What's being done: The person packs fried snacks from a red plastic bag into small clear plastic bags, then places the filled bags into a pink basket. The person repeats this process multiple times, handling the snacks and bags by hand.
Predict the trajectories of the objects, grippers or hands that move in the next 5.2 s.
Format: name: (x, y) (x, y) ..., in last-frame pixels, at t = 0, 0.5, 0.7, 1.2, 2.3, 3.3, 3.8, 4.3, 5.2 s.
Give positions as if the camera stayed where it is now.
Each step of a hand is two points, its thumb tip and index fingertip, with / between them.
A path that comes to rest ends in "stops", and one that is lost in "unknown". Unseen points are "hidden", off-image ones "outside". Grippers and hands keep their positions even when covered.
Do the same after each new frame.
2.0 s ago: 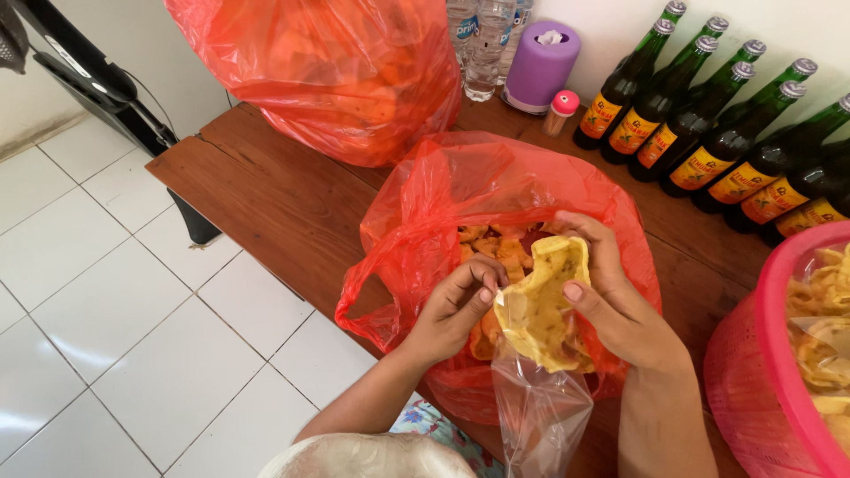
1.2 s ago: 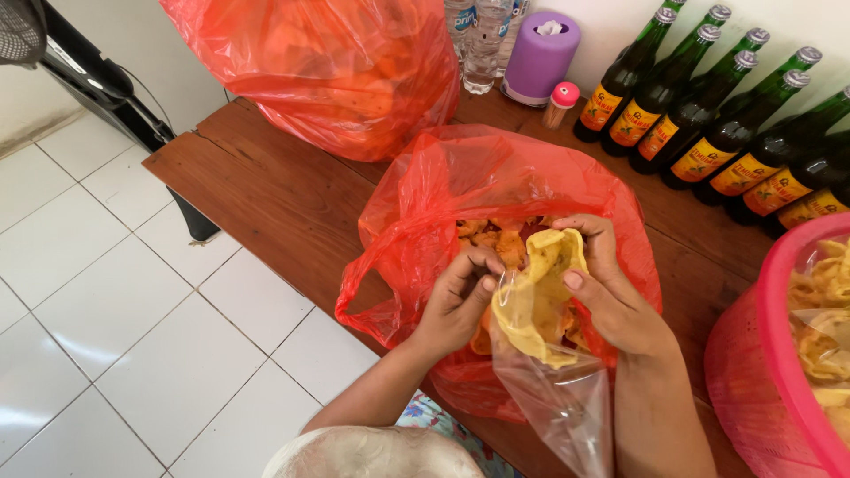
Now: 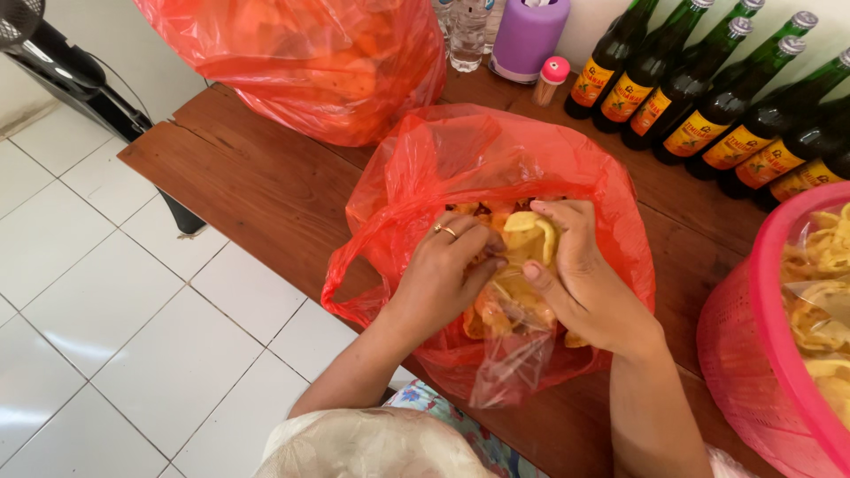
small clear plastic bag: (514, 332) (513, 338) (488, 344) (515, 343) (504, 343) (511, 331) (510, 332) (500, 281) (541, 292)
large yellow fried cracker: (527, 263) (521, 255) (504, 246) (510, 252) (500, 276) (519, 262) (516, 263) (533, 235) (537, 222)
left hand: (500, 262)/(496, 248) (493, 247)/(488, 244) (474, 231)/(469, 227) (493, 238)/(482, 226) (504, 281)/(497, 273) (502, 254)/(493, 248) (502, 241)/(500, 224) (488, 293)/(495, 216) (521, 280)/(505, 193)
right hand: (527, 261)/(536, 203) (554, 256)/(538, 197) (549, 257)/(541, 224) (526, 242)/(532, 203) (507, 277)/(504, 237) (528, 247)/(538, 210) (519, 247)/(534, 213) (538, 228)/(577, 206) (532, 251)/(534, 245)

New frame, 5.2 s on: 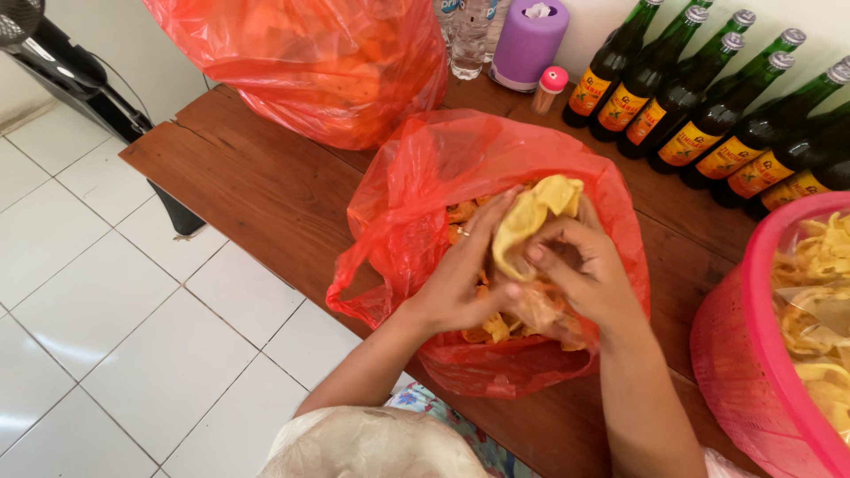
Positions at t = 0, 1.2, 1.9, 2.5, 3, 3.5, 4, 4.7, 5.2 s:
small clear plastic bag: (538, 292) (524, 303) (523, 304) (482, 255) (514, 289) (509, 294) (512, 304) (537, 324) (543, 326)
large yellow fried cracker: (534, 223) (525, 239) (516, 252) (454, 194) (532, 244) (524, 254) (537, 279) (555, 308) (555, 310)
left hand: (519, 280)/(504, 195) (493, 235)/(486, 232) (491, 227)/(492, 232) (410, 191)/(411, 188) (513, 266)/(498, 257) (480, 278)/(477, 269) (493, 294)/(483, 284) (531, 319)/(519, 307) (533, 318)/(532, 291)
right hand: (529, 252)/(531, 246) (539, 260)/(545, 255) (547, 246)/(548, 239) (530, 251)/(540, 257) (534, 273)/(545, 258) (536, 283)/(549, 279) (555, 308)/(567, 298) (588, 302)/(600, 279) (574, 289)/(579, 269)

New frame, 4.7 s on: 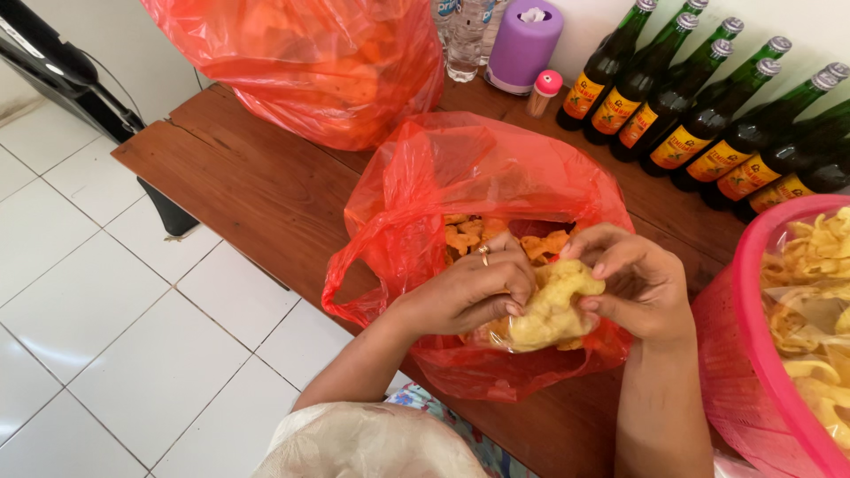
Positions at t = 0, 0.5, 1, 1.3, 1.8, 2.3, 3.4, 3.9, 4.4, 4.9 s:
small clear plastic bag: (534, 321) (540, 323) (539, 305) (525, 301) (523, 297) (536, 285) (504, 304) (494, 300) (494, 300) (499, 312)
large yellow fried cracker: (552, 305) (553, 307) (543, 278) (531, 278) (528, 278) (540, 270) (505, 290) (497, 290) (497, 293) (505, 310)
left hand: (528, 316)/(516, 304) (531, 314)/(530, 288) (513, 271)/(503, 260) (508, 267)/(508, 258) (511, 269)/(508, 256) (526, 257)/(513, 252) (498, 290)/(540, 224) (475, 288)/(525, 228) (480, 275)/(524, 241) (507, 249)/(523, 250)
right hand: (584, 300)/(596, 277) (571, 287)/(576, 268) (579, 278)/(571, 262) (561, 285)/(568, 270) (558, 293)/(562, 270) (566, 271)/(577, 266) (569, 272)/(572, 247) (555, 294)/(554, 290) (548, 286)/(549, 279) (537, 285)/(537, 277)

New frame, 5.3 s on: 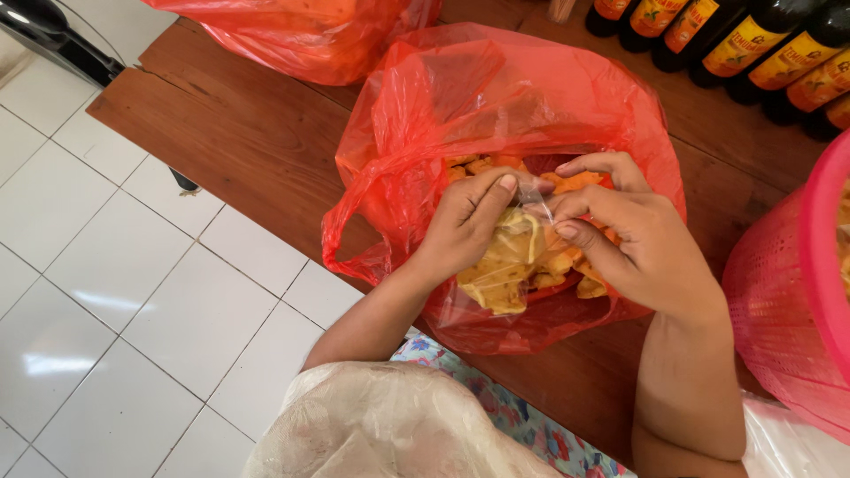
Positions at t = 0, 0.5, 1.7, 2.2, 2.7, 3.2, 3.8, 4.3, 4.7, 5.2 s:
small clear plastic bag: (502, 252) (525, 236) (540, 170) (553, 153) (548, 150) (535, 238) (505, 264) (493, 255) (434, 208) (445, 150)
large yellow fried cracker: (505, 260) (529, 248) (544, 166) (551, 150) (541, 152) (527, 243) (500, 282) (481, 273) (426, 227) (441, 175)
left hand: (510, 181)/(542, 188) (537, 155)/(571, 168) (507, 179)/(496, 143) (503, 176)/(493, 142) (470, 165)/(485, 175) (419, 166)/(532, 185) (523, 199)/(553, 191) (458, 268)/(525, 236) (396, 195)/(439, 189) (404, 152)/(448, 122)
right hand: (558, 231)/(559, 224) (563, 230)/(572, 217) (580, 198)/(625, 201) (598, 187)/(635, 183) (631, 184)/(637, 183) (644, 188)/(639, 185) (561, 241)/(559, 241) (580, 206)/(578, 195) (562, 227)/(553, 219) (514, 205)/(520, 167)

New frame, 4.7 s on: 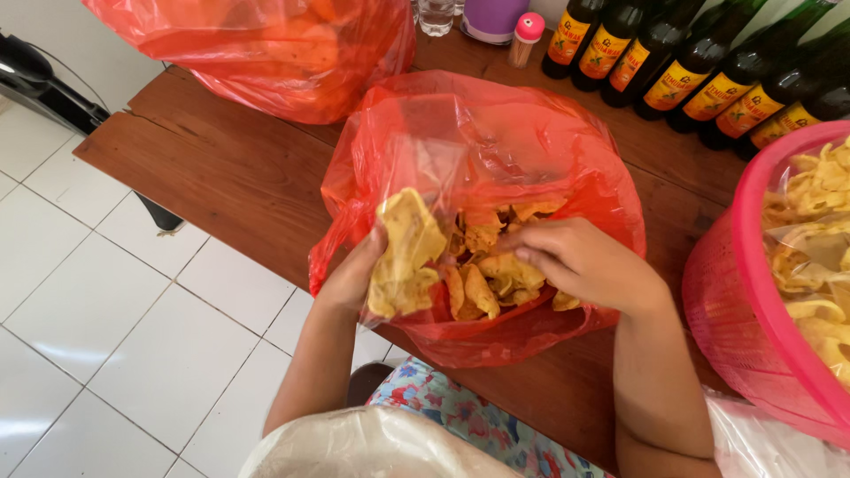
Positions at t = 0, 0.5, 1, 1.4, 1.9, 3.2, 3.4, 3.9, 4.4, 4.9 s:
small clear plastic bag: (412, 236) (420, 182) (414, 172) (430, 177) (420, 195) (499, 282) (497, 283) (477, 277) (422, 267) (408, 218)
large yellow fried cracker: (405, 255) (417, 205) (407, 196) (422, 198) (414, 219) (475, 297) (474, 301) (466, 304) (408, 295) (402, 242)
small curled yellow cracker: hidden hidden hidden hidden hidden (530, 259) (519, 273) (498, 276) (425, 271) (420, 221)
left hand: (375, 225)/(415, 219) (382, 185)/(421, 158) (375, 182)/(425, 143) (398, 184)/(436, 143) (369, 179)/(436, 184) (481, 256)/(521, 265) (478, 249)/(522, 269) (456, 239)/(515, 254) (375, 242)/(426, 239) (365, 189)/(433, 194)
right hand: (530, 248)/(521, 242) (486, 231)/(489, 196) (556, 111)/(549, 90) (513, 159)/(506, 144) (531, 176)/(529, 138) (562, 245)/(531, 222) (548, 255)/(525, 241) (554, 283)/(514, 255) (525, 209)/(511, 212) (470, 140)/(464, 123)

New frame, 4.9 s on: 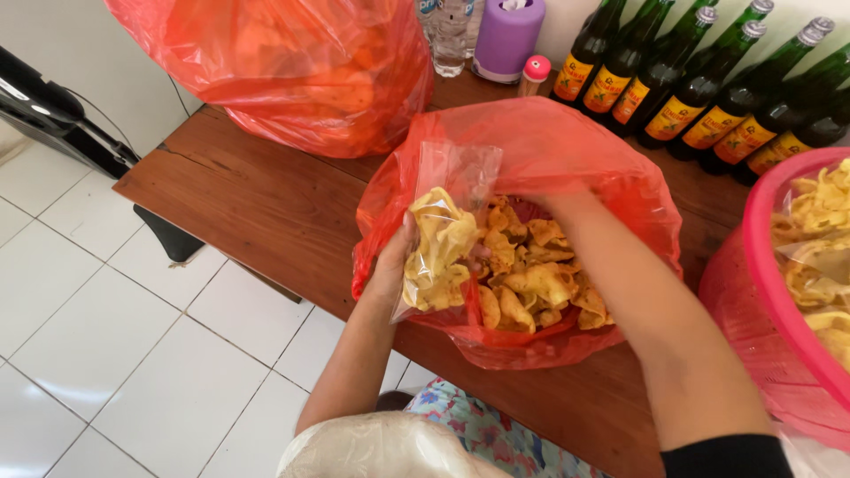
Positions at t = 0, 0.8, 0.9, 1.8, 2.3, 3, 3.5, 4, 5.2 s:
small clear plastic bag: (442, 236) (465, 262) (469, 269) (530, 323) (527, 336) (571, 328) (690, 333) hidden hidden
large yellow fried cracker: (437, 259) (457, 289) (460, 294) (508, 348) (512, 359) (563, 351) (675, 350) hidden hidden
small curled yellow cracker: (453, 239) (479, 266) (482, 274) hidden hidden hidden hidden hidden hidden
oval pale yellow cracker: hidden (588, 204) (598, 210) (553, 300) (539, 325) (581, 316) (697, 311) hidden hidden
left hand: (404, 210)/(463, 215) (432, 240)/(487, 241) (434, 248)/(494, 250) (504, 299)/(566, 310) (506, 295)/(568, 326) (576, 289)/(584, 280) (612, 274)/(620, 233) (579, 289)/(600, 279) outside
right hand: (490, 167)/(483, 152) (618, 225)/(609, 183) (632, 216)/(633, 171) (589, 286)/(573, 260) (578, 294)/(557, 288) (589, 291)/(602, 282) (769, 305)/(795, 331) unknown

